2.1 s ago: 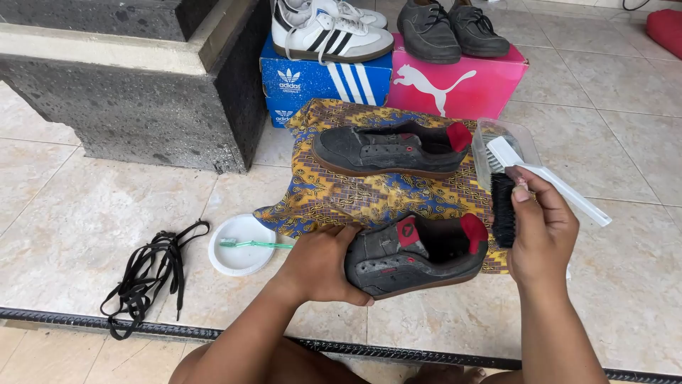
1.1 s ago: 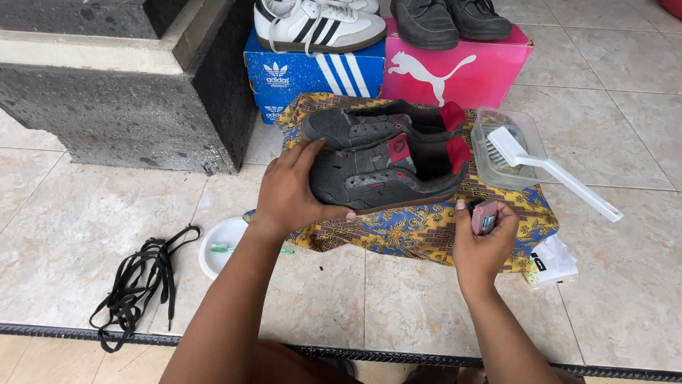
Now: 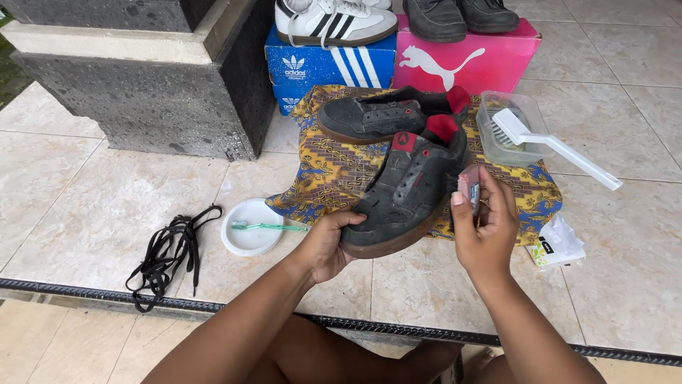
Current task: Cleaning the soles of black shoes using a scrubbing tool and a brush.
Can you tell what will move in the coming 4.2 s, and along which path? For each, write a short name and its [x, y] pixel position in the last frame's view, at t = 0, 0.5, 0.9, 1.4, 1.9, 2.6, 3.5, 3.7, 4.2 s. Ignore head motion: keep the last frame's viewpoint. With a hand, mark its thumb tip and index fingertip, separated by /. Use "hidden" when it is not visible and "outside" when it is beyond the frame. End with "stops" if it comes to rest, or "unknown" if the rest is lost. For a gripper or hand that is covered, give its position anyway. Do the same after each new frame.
pink shoe brush with black bristles: [467, 192] [407, 210] [441, 178] [419, 188] [395, 199] [442, 167] [396, 189] [446, 170] [461, 169]
left hand: [362, 217]/[370, 209] [349, 196]/[360, 209] [345, 208]/[354, 214] [345, 209]/[351, 219] [343, 210]/[349, 218] [343, 210]/[348, 221] [359, 223]/[354, 198] stops
right hand: [463, 197]/[484, 169] [400, 219]/[415, 192] [433, 187]/[447, 163] [413, 203]/[428, 177] [392, 217]/[399, 191] [435, 178]/[449, 157] [393, 204]/[400, 184] [434, 181]/[455, 159] [449, 179]/[471, 159]

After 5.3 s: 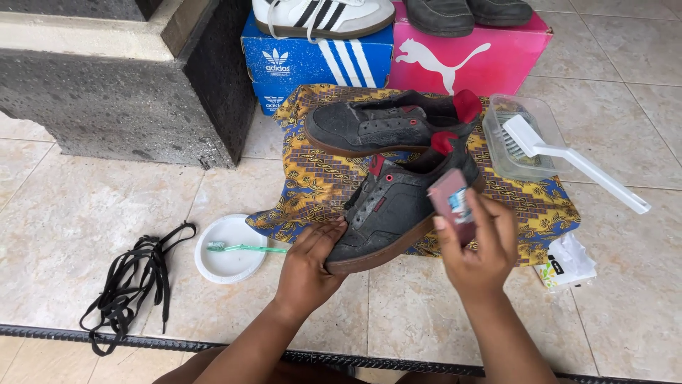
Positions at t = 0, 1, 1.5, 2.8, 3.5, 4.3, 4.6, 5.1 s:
dark grey sneaker with red heel and brown sole: [399, 206] [404, 206] [390, 209] [403, 196] [387, 201] [415, 207] [414, 214] [411, 206]
pink shoe brush with black bristles: [455, 206] [518, 189] [444, 195] [381, 235] [407, 209] [396, 225] [356, 247] [378, 227]
left hand: [360, 252]/[348, 227] [348, 260]/[348, 227] [348, 260]/[340, 236] [339, 244]/[342, 233] [347, 250]/[292, 207] [350, 257]/[344, 226] [351, 255]/[344, 237] [348, 251]/[338, 234]
right hand: [439, 218]/[468, 192] [510, 192]/[533, 177] [433, 205]/[455, 181] [373, 248]/[381, 224] [399, 222]/[409, 201] [383, 237]/[399, 218] [349, 265]/[358, 240] [371, 244]/[383, 222]

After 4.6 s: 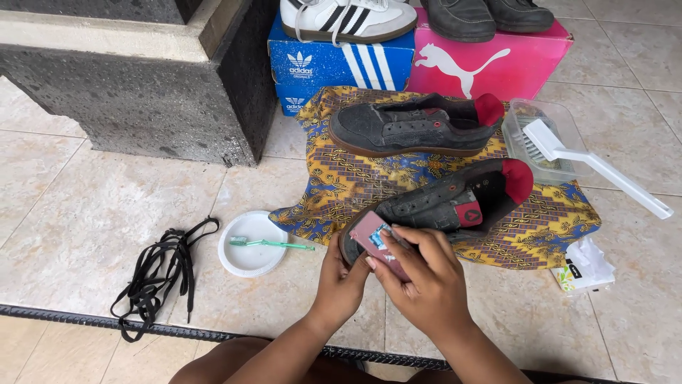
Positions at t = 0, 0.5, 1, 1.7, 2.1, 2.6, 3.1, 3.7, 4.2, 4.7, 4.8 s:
dark grey sneaker with red heel and brown sole: [435, 212] [433, 204] [436, 203] [432, 209] [433, 216] [437, 211] [429, 208] [431, 206] [429, 197] [417, 195] [420, 191]
pink shoe brush with black bristles: [380, 242] [403, 223] [398, 214] [375, 231] [347, 257] [375, 247] [380, 239] [369, 247] [416, 219] [436, 209] [397, 228]
left hand: [373, 251]/[365, 234] [371, 247]/[360, 231] [372, 250]/[343, 219] [364, 252]/[341, 222] [360, 257]/[342, 224] [354, 252]/[340, 227] [354, 240]/[338, 215] [355, 243]/[342, 219] [360, 238]/[338, 216] [364, 236]/[336, 211] [365, 232]/[336, 210]
right hand: [373, 260]/[384, 235] [396, 239]/[408, 218] [387, 232]/[401, 210] [370, 249]/[376, 226] [342, 274]/[351, 258] [368, 269]/[377, 242] [370, 258]/[383, 233] [368, 267]/[373, 241] [405, 234]/[419, 214] [425, 218]/[441, 203] [388, 246]/[402, 222]

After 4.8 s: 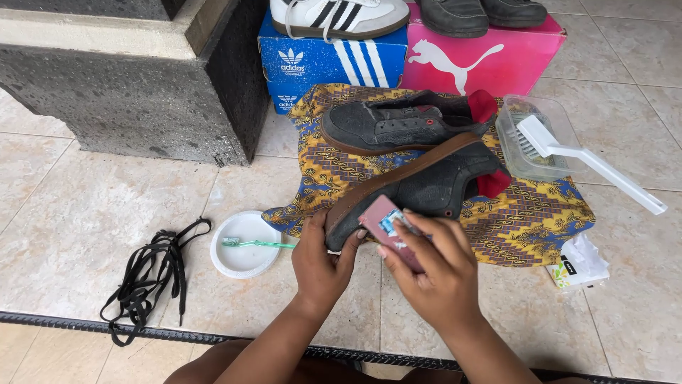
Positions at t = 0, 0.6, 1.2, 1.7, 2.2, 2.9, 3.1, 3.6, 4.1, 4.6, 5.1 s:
dark grey sneaker with red heel and brown sole: [416, 192] [410, 192] [410, 191] [411, 194] [408, 193] [410, 193] [409, 194] [413, 193] [415, 206] [405, 201] [398, 187]
pink shoe brush with black bristles: [392, 229] [367, 240] [382, 232] [358, 254] [353, 263] [409, 219] [371, 250] [389, 225] [445, 209] [436, 197] [480, 185]
left hand: [360, 233]/[330, 212] [313, 224]/[323, 194] [316, 209]/[326, 193] [320, 211]/[328, 198] [319, 213]/[330, 200] [320, 214]/[333, 204] [321, 216]/[335, 205] [380, 257]/[334, 198] [375, 240]/[364, 209] [363, 196]/[376, 195] [343, 188]/[352, 173]
right hand: [383, 248]/[396, 224] [360, 257]/[369, 238] [372, 245]/[385, 227] [353, 268]/[360, 247] [352, 277]/[359, 261] [400, 233]/[416, 218] [370, 265]/[372, 247] [382, 242]/[391, 219] [432, 223]/[453, 207] [423, 212]/[442, 193] [464, 195]/[488, 180]

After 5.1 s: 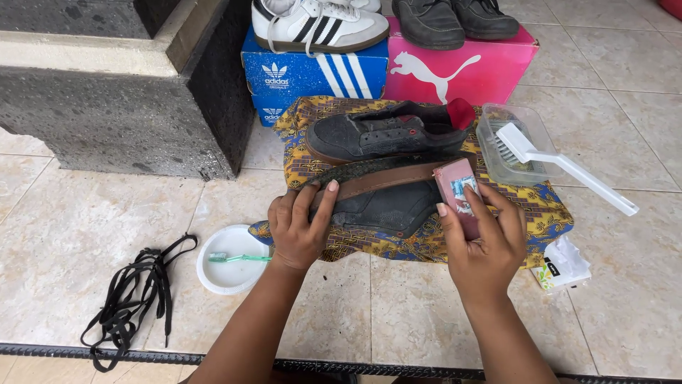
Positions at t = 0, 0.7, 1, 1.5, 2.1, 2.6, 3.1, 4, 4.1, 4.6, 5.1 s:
dark grey sneaker with red heel and brown sole: [382, 198] [382, 195] [380, 195] [382, 191] [390, 195] [388, 193] [383, 192] [386, 192] [377, 198] [343, 186] [348, 185]
pink shoe brush with black bristles: [460, 194] [431, 203] [416, 208] [437, 196] [469, 183] [477, 185] [461, 189] [485, 182] [483, 185] [375, 246] [414, 241]
left hand: [327, 201]/[336, 185] [360, 216]/[337, 177] [360, 217]/[336, 177] [375, 215]/[356, 173] [381, 224]/[358, 176] [376, 227]/[334, 178] [376, 227]/[334, 178] [339, 200]/[324, 175] [322, 191]/[312, 173] [279, 185]/[283, 156] [297, 190]/[289, 160]
right hand: [445, 205]/[467, 190] [418, 215]/[436, 199] [405, 222]/[420, 204] [424, 209]/[442, 191] [455, 197]/[476, 182] [464, 198]/[485, 181] [445, 203]/[468, 187] [493, 191]/[503, 180] [490, 194]/[499, 180] [377, 273]/[378, 245] [407, 257]/[423, 231]

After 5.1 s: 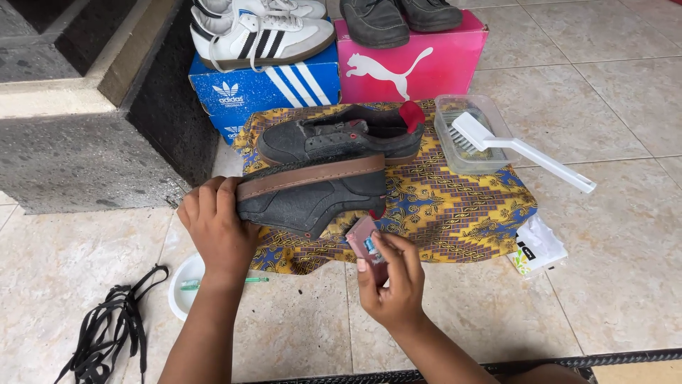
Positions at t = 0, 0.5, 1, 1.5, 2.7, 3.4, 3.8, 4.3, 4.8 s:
dark grey sneaker with red heel and brown sole: [302, 196] [300, 203] [300, 206] [298, 205] [286, 205] [287, 204] [279, 209] [282, 217] [275, 220]
pink shoe brush with black bristles: [369, 246] [397, 234] [401, 225] [403, 207] [378, 221] [392, 206] [381, 223] [403, 221] [389, 213]
left hand: [249, 209]/[236, 180] [278, 235]/[245, 202] [296, 241]/[252, 202] [354, 234]/[345, 192] [323, 225]/[299, 198] [317, 227]/[289, 188] [315, 235]/[298, 192] [327, 242]/[320, 206] [317, 243]/[292, 220]
right hand: [364, 263]/[376, 235] [394, 252]/[408, 228] [401, 242]/[418, 218] [398, 228]/[417, 199] [379, 242]/[388, 222] [397, 228]/[407, 203] [388, 247]/[397, 221] [403, 240]/[425, 213] [402, 232]/[409, 202]

